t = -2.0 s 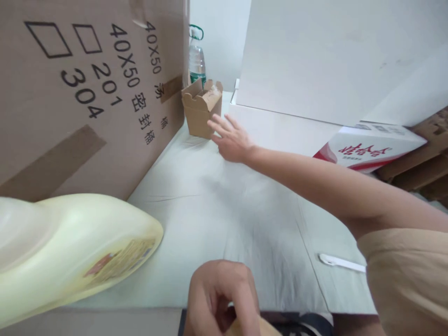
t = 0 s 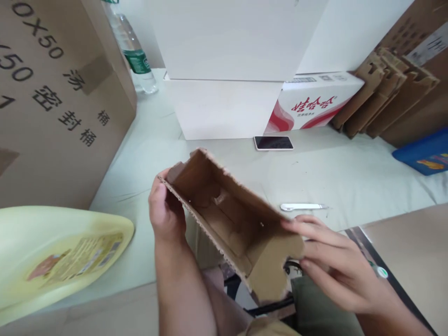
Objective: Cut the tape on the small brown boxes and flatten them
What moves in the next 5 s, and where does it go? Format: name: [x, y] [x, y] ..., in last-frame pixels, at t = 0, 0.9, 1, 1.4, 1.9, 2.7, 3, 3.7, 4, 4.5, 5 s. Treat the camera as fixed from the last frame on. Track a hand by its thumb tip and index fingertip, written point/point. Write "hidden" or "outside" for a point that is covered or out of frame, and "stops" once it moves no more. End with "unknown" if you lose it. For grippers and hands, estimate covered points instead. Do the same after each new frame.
small brown cardboard box: [227, 224] [237, 212] [238, 212] [224, 206] [254, 194] [242, 207] [239, 209] [250, 216] stops
white utility knife: [302, 206] [302, 206] [302, 206] [302, 206] [302, 206] [302, 206] [297, 209] [362, 268] [343, 254] [343, 272] [337, 265]
right hand: [299, 255]/[280, 251] [275, 242]/[262, 219] [276, 241]/[265, 218] [276, 224]/[266, 200] [289, 245]/[283, 210] [292, 219]/[285, 210] [304, 213]/[296, 206] [324, 254]/[310, 241] [319, 246]/[303, 229] [312, 263]/[295, 244] [311, 257]/[313, 252]

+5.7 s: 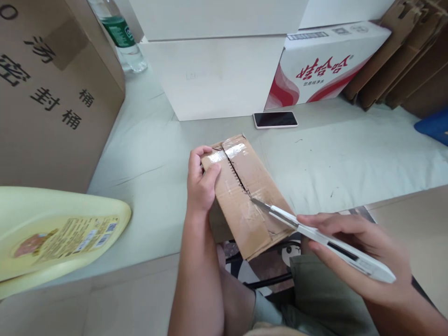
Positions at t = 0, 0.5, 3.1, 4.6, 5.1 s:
white utility knife: [329, 243] [338, 251] [296, 183] stops
right hand: [308, 240]/[313, 237] [314, 242]/[319, 249] unknown

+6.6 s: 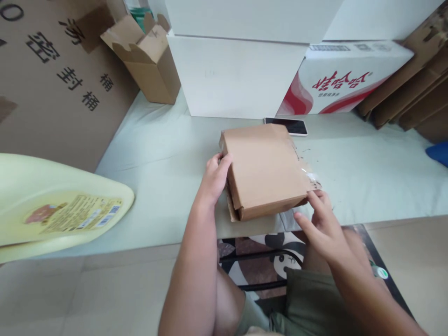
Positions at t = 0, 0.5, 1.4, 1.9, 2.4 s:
small brown cardboard box: [265, 173] [269, 157] [262, 153] [262, 157] [259, 179]
left hand: [232, 152]/[232, 157] [234, 148]/[233, 158] [229, 168]/[221, 167] unknown
right hand: [292, 208]/[292, 192] [306, 178]/[292, 168] [309, 160]/[301, 172] [313, 162]/[310, 167] [314, 166]/[311, 171]

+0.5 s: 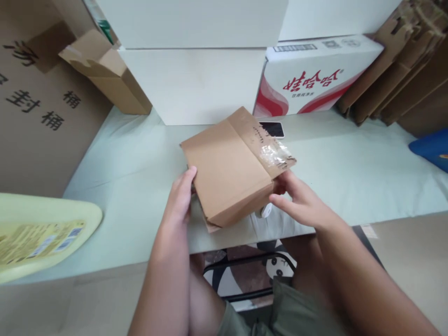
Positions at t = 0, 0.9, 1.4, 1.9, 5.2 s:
small brown cardboard box: [234, 170] [226, 166] [229, 170] [222, 195] hidden
left hand: [197, 164]/[203, 171] [189, 186]/[188, 182] unknown
right hand: [265, 194]/[260, 180] [273, 172]/[271, 182] [280, 173]/[279, 177] [282, 177]/[281, 181] unknown

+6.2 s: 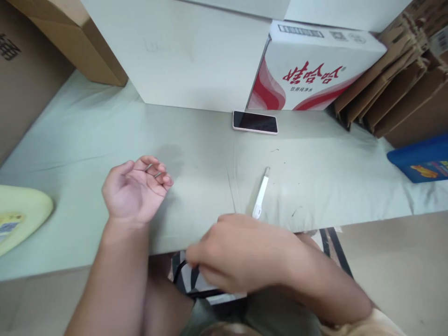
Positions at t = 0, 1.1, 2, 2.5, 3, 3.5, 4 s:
small brown cardboard box: [81, 42] [81, 42] [161, 167] [150, 169] [153, 171] [171, 177] [193, 178]
left hand: [133, 163]/[149, 162] outside/[29, 174] [1, 176]/[2, 163] outside outside/[2, 127] [20, 160]/[68, 163] [90, 180]/[89, 142]

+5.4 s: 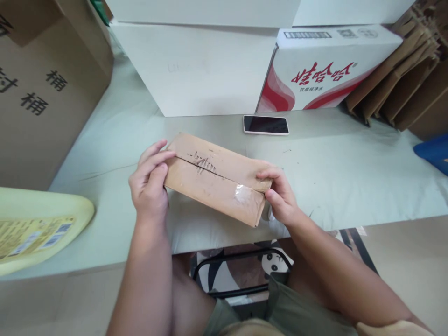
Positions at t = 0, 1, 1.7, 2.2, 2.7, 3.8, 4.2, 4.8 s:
small brown cardboard box: [217, 179] [220, 183] [183, 146] [237, 173] [216, 196] [254, 221] [258, 231] [257, 231]
white utility knife: [271, 215] [271, 215] [271, 215] [271, 215] [271, 215] [369, 151] [299, 205] [283, 207]
left hand: [168, 164]/[172, 154] [166, 162]/[173, 150] [155, 162]/[161, 167] [209, 193]/[203, 201] [181, 173]/[170, 150] [213, 189]/[210, 169] [218, 195]/[218, 171] [219, 195]/[217, 173]
right hand: [264, 192]/[254, 180] [274, 193]/[259, 168] [257, 209]/[235, 177] [273, 188]/[253, 174] [257, 219]/[241, 202] [319, 142]/[307, 151] [250, 190]/[251, 182] [253, 189]/[247, 186]

